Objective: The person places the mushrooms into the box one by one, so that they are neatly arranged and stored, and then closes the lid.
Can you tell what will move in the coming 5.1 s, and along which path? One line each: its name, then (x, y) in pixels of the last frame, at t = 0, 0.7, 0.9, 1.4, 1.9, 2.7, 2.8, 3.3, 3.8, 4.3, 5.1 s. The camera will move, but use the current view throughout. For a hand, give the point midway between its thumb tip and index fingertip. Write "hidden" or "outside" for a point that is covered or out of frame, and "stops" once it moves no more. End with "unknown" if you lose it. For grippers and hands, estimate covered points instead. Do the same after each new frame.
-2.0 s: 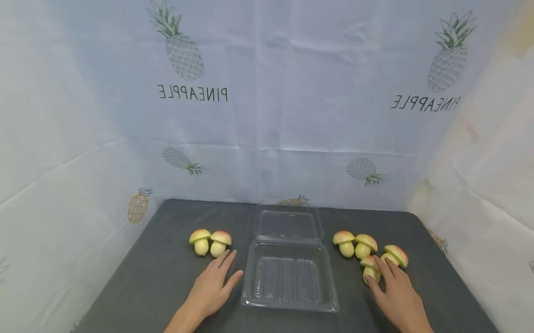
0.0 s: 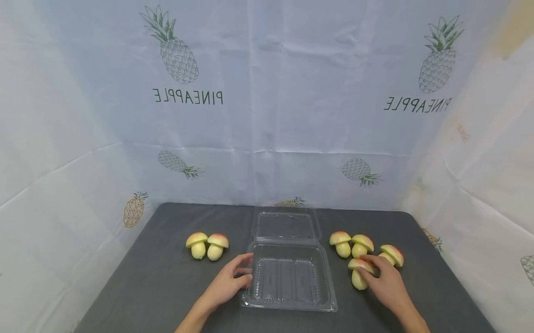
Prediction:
yellow toy mushroom with red-tinted cap: (360, 272) (349, 267) (346, 265) (336, 262) (321, 257) (295, 259) (292, 259) (280, 260) (273, 263) (266, 263) (266, 263)
right hand: (359, 265) (350, 258) (347, 257) (337, 255) (321, 250) (292, 252) (290, 252) (278, 253) (270, 258) (266, 259) (282, 261)

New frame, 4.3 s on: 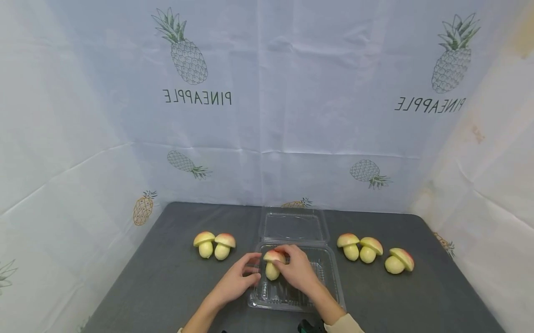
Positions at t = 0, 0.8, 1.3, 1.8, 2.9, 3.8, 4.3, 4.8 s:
right hand: (273, 260) (289, 262) (305, 261) (325, 257) (390, 248) (406, 251) (401, 252) (399, 251)

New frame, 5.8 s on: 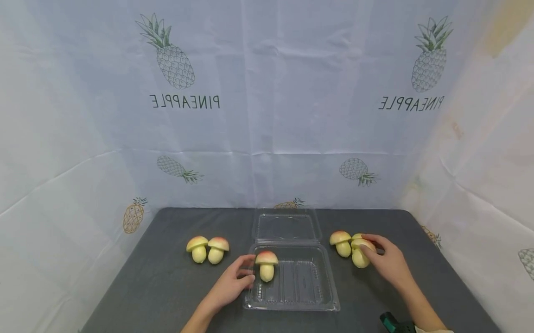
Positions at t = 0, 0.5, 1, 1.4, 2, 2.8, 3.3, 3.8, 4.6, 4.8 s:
yellow toy mushroom with red-tinted cap: (362, 253) (349, 251) (336, 254) (326, 257) (312, 260) (296, 264) (290, 267) (287, 267) (289, 265) (291, 265)
right hand: (363, 243) (350, 242) (336, 245) (324, 250) (309, 254) (291, 258) (284, 262) (287, 262) (289, 261) (292, 259)

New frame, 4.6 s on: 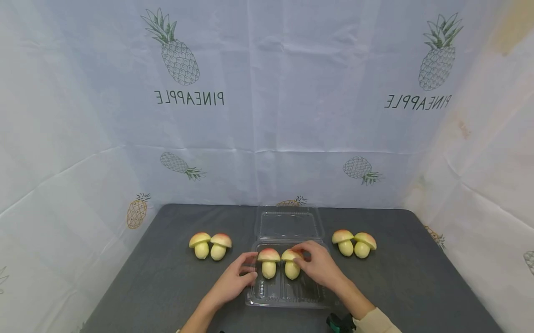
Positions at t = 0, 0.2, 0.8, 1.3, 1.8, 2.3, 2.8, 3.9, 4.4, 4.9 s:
yellow toy mushroom with red-tinted cap: (364, 244) (364, 244) (364, 244) (364, 244) (364, 244) (364, 244) (363, 245) (361, 245) (350, 248) (337, 251)
right hand: (292, 259) (294, 257) (315, 245) (338, 236) (361, 231) (368, 235) (368, 238) (366, 238) (353, 241) (340, 243)

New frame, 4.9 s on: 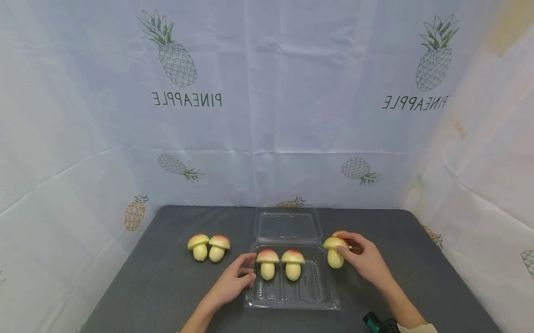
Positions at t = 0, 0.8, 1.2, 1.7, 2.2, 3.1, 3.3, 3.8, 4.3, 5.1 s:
yellow toy mushroom with red-tinted cap: (335, 252) (321, 260) (315, 261) (312, 261) stops
right hand: (338, 244) (320, 253) (312, 256) (308, 257) (307, 261) (313, 258) (321, 253) (337, 242) (342, 236) (342, 240)

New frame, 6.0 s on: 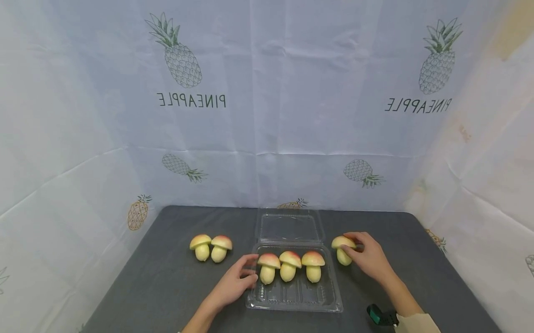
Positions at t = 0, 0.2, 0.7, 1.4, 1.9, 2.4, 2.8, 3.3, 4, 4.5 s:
yellow toy mushroom with red-tinted cap: (343, 249) (342, 250) (338, 252) (329, 261) (324, 272) (319, 279) (318, 282) (318, 286) (318, 288) (308, 289)
right hand: (344, 243) (344, 243) (340, 247) (331, 258) (324, 268) (319, 278) (317, 281) (316, 285) (318, 290) (321, 289)

